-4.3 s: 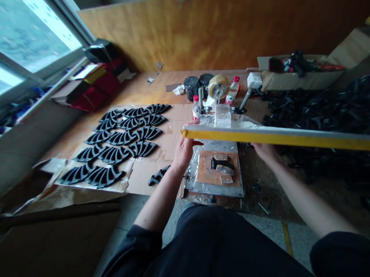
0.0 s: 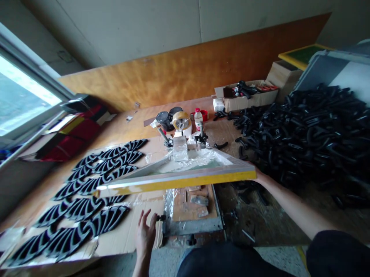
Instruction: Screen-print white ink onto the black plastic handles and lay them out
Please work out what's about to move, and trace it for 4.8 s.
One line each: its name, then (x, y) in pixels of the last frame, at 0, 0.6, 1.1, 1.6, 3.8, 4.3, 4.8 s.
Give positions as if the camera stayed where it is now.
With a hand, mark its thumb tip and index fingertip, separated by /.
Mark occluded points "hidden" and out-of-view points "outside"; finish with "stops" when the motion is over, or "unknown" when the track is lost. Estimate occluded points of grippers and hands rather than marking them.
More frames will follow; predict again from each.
aluminium screen-printing frame with yellow edge: (182, 171) (182, 171) (185, 168) (191, 205) (173, 176) (173, 176) (191, 204)
black plastic handle: (214, 164) (185, 195) hidden hidden (148, 211) (133, 225) (133, 225)
black plastic handle: hidden hidden hidden hidden (245, 175) (195, 195) hidden
left hand: (155, 213)/(152, 210) (153, 199)/(154, 194) (133, 174)/(145, 167) (164, 203)/(167, 195) (154, 211)/(152, 217) (139, 177)/(149, 174) (159, 201)/(166, 194)
right hand: (235, 168)/(231, 164) (187, 202)/(181, 196) (185, 212)/(179, 198) (210, 166)/(209, 159) (253, 175)/(246, 172) (200, 194)/(192, 191) (220, 166)/(221, 162)

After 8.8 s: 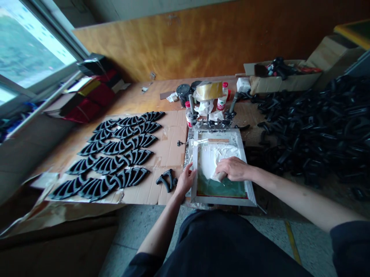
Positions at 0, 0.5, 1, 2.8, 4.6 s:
aluminium screen-printing frame with yellow edge: (220, 167) (220, 167) (247, 121) (227, 167) (244, 129)
small ink-covered squeegee: (220, 174) (211, 152) hidden (211, 141) (211, 141)
left hand: (195, 170)/(192, 164) (196, 169)/(192, 161) (177, 133)/(190, 131) (188, 159)/(193, 157) (186, 142)/(195, 141)
right hand: (222, 172)/(217, 175) (213, 156)/(207, 148) (230, 151)/(232, 153) unknown

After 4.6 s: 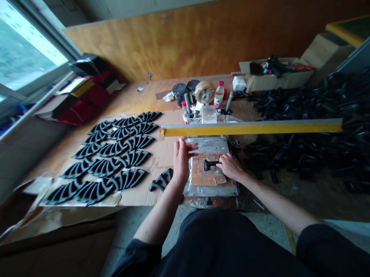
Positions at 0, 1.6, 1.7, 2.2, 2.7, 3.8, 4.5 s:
aluminium screen-printing frame with yellow edge: (240, 127) (221, 166) (219, 167) (200, 119) stops
small ink-covered squeegee: (209, 115) (209, 115) (209, 115) (211, 174) (213, 174) (209, 115) (209, 115)
black plastic handle: (212, 165) (154, 191) (154, 191) (154, 191) (154, 191) (154, 191) (147, 185)
black plastic handle: hidden hidden hidden hidden hidden (183, 181) (145, 189)
left hand: (182, 142)/(191, 140) (182, 160)/(189, 158) (189, 169)/(189, 163) (192, 172)/(191, 168) (192, 172)/(191, 168) (182, 177)/(192, 178) (151, 183)/(153, 194)

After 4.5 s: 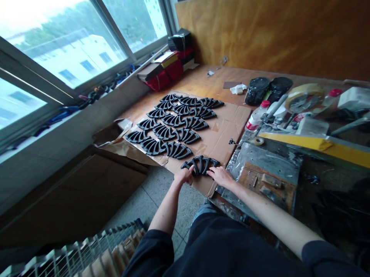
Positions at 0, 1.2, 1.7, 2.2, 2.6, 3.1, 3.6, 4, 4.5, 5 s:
aluminium screen-printing frame with yellow edge: (318, 140) (318, 140) (318, 140) (318, 140) (318, 140) (356, 171) (311, 206) (285, 197) (285, 197) (330, 208)
small ink-covered squeegee: (312, 128) (312, 128) (312, 128) (312, 128) (312, 128) (312, 128) (312, 128) (285, 175) (279, 199) (306, 155)
black plastic handle: (215, 164) (237, 112) (242, 108) (244, 111) stops
black plastic handle: (209, 164) (233, 107) (239, 104) (242, 106) (244, 108) (247, 111) stops
black plastic handle: (203, 164) (229, 106) (235, 103) (237, 105) (239, 107) (242, 110) stops
black plastic handle: (197, 165) (225, 105) (231, 101) (233, 104) (235, 106) (238, 110) stops
black plastic handle: (192, 165) (221, 103) (228, 99) (230, 102) (231, 105) (234, 109) stops
black plastic handle: (186, 167) (218, 100) (226, 97) (227, 101) (229, 104) (230, 108) stops
black plastic handle: hidden hidden hidden hidden outside (275, 191) hidden hidden hidden hidden
left hand: (195, 166)/(192, 175) (234, 118)/(230, 115) (238, 118)/(236, 109) (216, 148)/(216, 142) (211, 158)/(207, 155) (251, 141)/(249, 142) (260, 167)/(258, 167) (246, 179)/(241, 169) (245, 178)/(241, 169) (259, 157)/(262, 162)
right hand: (207, 172)/(210, 171) (212, 170)/(214, 163) unknown

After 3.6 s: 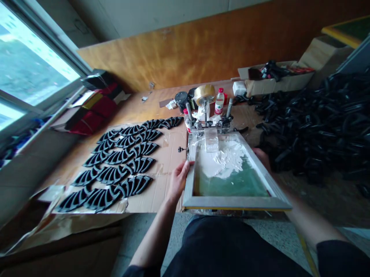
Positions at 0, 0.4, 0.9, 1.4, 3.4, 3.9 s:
small ink-covered squeegee: (212, 141) (211, 156) (213, 176) (209, 139) (209, 139) (219, 178)
left hand: (189, 162)/(194, 162) (197, 174)/(193, 167) (197, 174)/(194, 168) (183, 156)/(192, 157) (194, 170)/(193, 165) (197, 173)/(194, 167)

